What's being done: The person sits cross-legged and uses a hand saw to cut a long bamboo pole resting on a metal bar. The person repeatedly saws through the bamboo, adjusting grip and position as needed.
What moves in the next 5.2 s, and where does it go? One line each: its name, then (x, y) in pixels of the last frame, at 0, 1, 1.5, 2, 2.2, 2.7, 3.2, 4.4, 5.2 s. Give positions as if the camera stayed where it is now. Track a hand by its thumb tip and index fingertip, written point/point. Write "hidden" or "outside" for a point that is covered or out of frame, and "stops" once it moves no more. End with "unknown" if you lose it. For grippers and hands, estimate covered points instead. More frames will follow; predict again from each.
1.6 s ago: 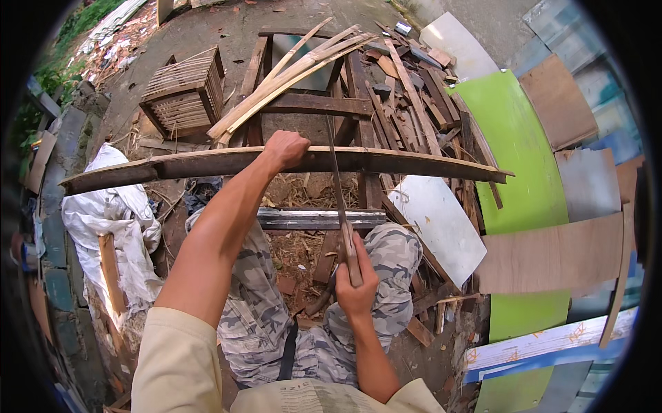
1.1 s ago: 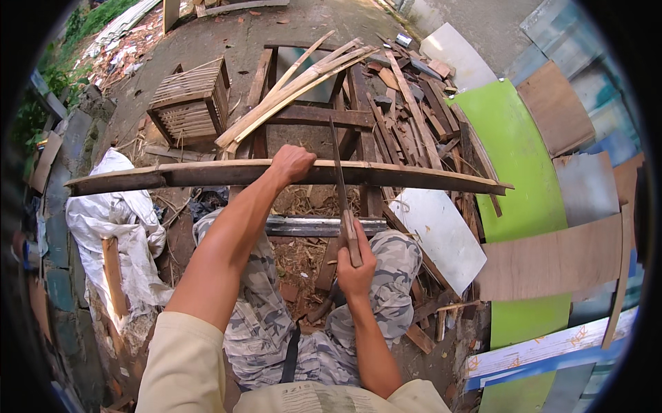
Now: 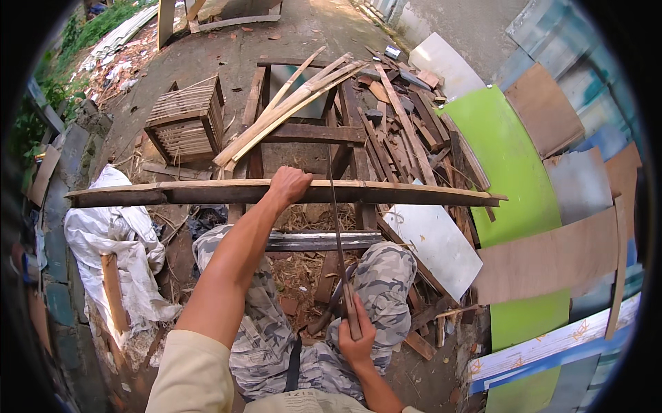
hand saw with wooden handle: (340, 253) (356, 258) (343, 207) (342, 213) (354, 260) (348, 259) (343, 198) (344, 206) (343, 209)
right hand: (347, 308)/(358, 280) (368, 319)/(379, 289) (350, 261)/(360, 232) (352, 271)/(360, 242) (365, 319)/(373, 289) (354, 324)/(363, 295) (346, 246)/(356, 218) (352, 257)/(359, 228) (347, 260)/(359, 232)

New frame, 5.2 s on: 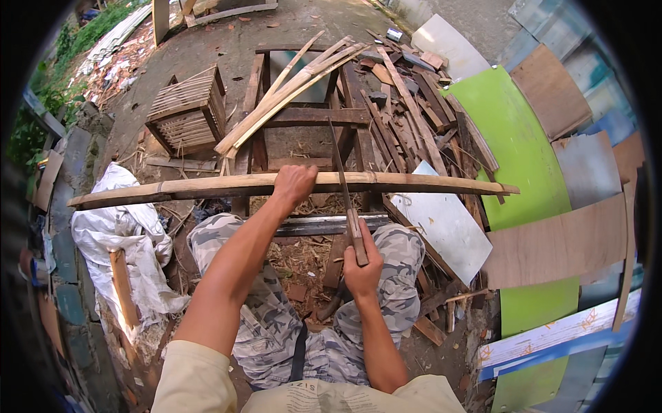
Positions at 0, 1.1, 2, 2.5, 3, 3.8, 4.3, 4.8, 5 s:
long split bamboo pole: (319, 182) (317, 170) (317, 168) (316, 163) (320, 178) (316, 164) (319, 176) stops
hand saw with wooden handle: (345, 194) (349, 210) (353, 200) (353, 214) (354, 241) (370, 242) (368, 231) (364, 233) (351, 228)
left hand: (308, 174)/(306, 174) (316, 173)/(304, 164) (308, 183)/(313, 154) (304, 176)/(310, 148) (314, 196)/(313, 162) (306, 163)/(306, 156) (332, 193)/(310, 171) (325, 195)/(307, 170) (326, 198)/(317, 164)
right hand: (351, 247)/(362, 217) (359, 266)/(369, 232) (363, 251)/(372, 220) (363, 271)/(373, 237) (362, 301)/(372, 270) (379, 308)/(390, 275) (372, 297)/(383, 268) (368, 298)/(379, 272) (358, 293)/(369, 266)

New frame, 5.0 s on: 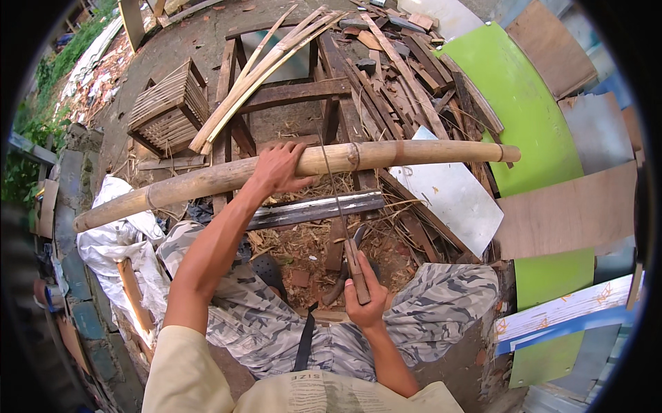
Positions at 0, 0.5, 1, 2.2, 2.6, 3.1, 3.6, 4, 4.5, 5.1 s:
long split bamboo pole: (306, 161) (309, 154) (315, 149) (317, 147) (315, 148) stops
hand saw with wooden handle: (339, 212) (335, 208) (332, 207) (331, 195) (333, 210) (337, 214) (336, 210) (336, 227) (336, 227) (327, 192)
left hand: (314, 180)/(301, 144) (317, 173)/(300, 150) (315, 147)/(295, 151) (313, 142)/(292, 147) (312, 144)/(293, 149) (312, 145)/(287, 151) (317, 145)/(293, 152) stops
right hand: (352, 282)/(362, 252) (344, 269)/(354, 238) (336, 275)/(347, 244) (340, 267)/(352, 234) (336, 276)/(350, 240) (340, 279)/(355, 243) (343, 276)/(355, 243) (345, 300)/(358, 267) (343, 297)/(358, 263) (333, 255)/(344, 221)

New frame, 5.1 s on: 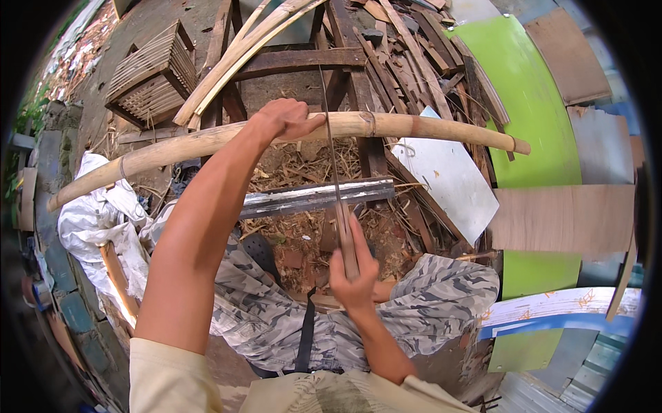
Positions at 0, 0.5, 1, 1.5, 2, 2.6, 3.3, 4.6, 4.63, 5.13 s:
hand saw with wooden handle: (335, 178) (337, 160) (334, 152) (338, 167) (336, 146) (335, 185) (335, 161) (342, 173) (339, 149) (338, 126)
left hand: (325, 118)/(293, 127) (324, 118)/(290, 125) (320, 119)/(291, 124) (320, 113)/(299, 120) (319, 106)/(299, 118) (311, 124)/(290, 121) (301, 138)/(287, 128) (299, 143)/(285, 136) (301, 143)/(286, 136) (303, 135)/(288, 129)
right hand: (339, 249)/(352, 212) (339, 229)/(356, 189) (336, 227)/(353, 187) (342, 236)/(358, 199) (335, 224)/(352, 186) (335, 261)/(353, 222) (338, 230)/(356, 188) (349, 246)/(363, 209) (346, 215)/(359, 179) (347, 188)/(357, 152)

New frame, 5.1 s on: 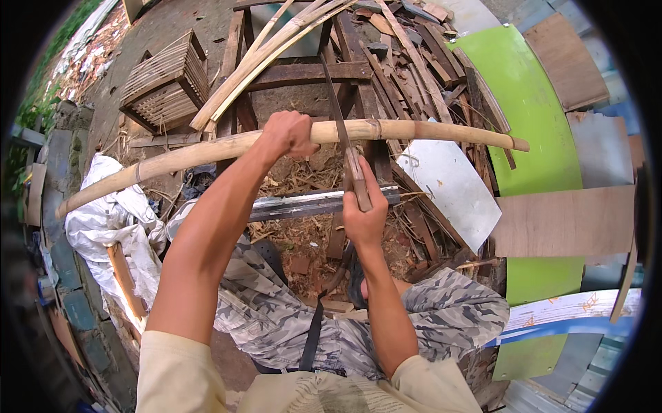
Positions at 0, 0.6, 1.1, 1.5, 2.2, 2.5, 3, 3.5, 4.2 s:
long split bamboo pole: (316, 132) (313, 137) (313, 139) (314, 139) (314, 147) (313, 147) (313, 151) (312, 151) (322, 151)
hand saw with wooden handle: (343, 136) (346, 204) (349, 222) (348, 191) (351, 196) (353, 228) (348, 242) (360, 205) (344, 229)
left hand: (310, 145)/(296, 139) (304, 150)/(292, 142) (304, 153)/(295, 142) (306, 152)/(295, 138) (310, 160)/(295, 142) (306, 164)/(295, 143) (304, 165)/(297, 141) (316, 167)/(302, 136) (325, 148)/(297, 142)
right hand: (352, 194)/(361, 160) (356, 286)/(366, 255) (360, 301)/(373, 268) (354, 265)/(367, 228) (362, 269)/(371, 233) (361, 309)/(375, 275) (356, 321)/(366, 289) (366, 278)/(377, 245) (349, 310)/(364, 277)

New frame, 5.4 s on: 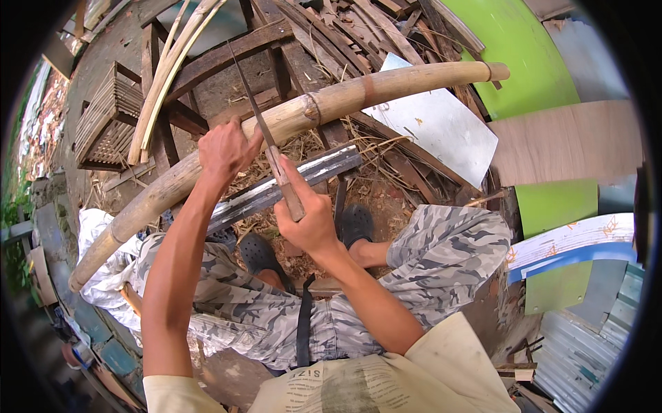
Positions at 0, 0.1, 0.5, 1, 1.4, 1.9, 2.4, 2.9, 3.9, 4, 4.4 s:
hand saw with wooden handle: (265, 134) (281, 165) (263, 130) (264, 131) (283, 164) (287, 159) (287, 164) (285, 155) (279, 127) stops
left hand: (260, 126)/(233, 131) (259, 127)/(233, 131) (257, 124)/(232, 130) (262, 123)/(235, 131) (268, 122)/(239, 134) (256, 117)/(242, 131) (251, 119)/(243, 137) (255, 120)/(248, 139) (256, 114)/(248, 134) stops
right hand: (285, 206)/(290, 160) (303, 240)/(308, 194) (284, 203)/(287, 155) (286, 203)/(288, 157) (308, 231)/(310, 189) (314, 225)/(315, 184) (317, 233)/(314, 190) (314, 225)/(313, 181) (302, 189)/(305, 145) stops

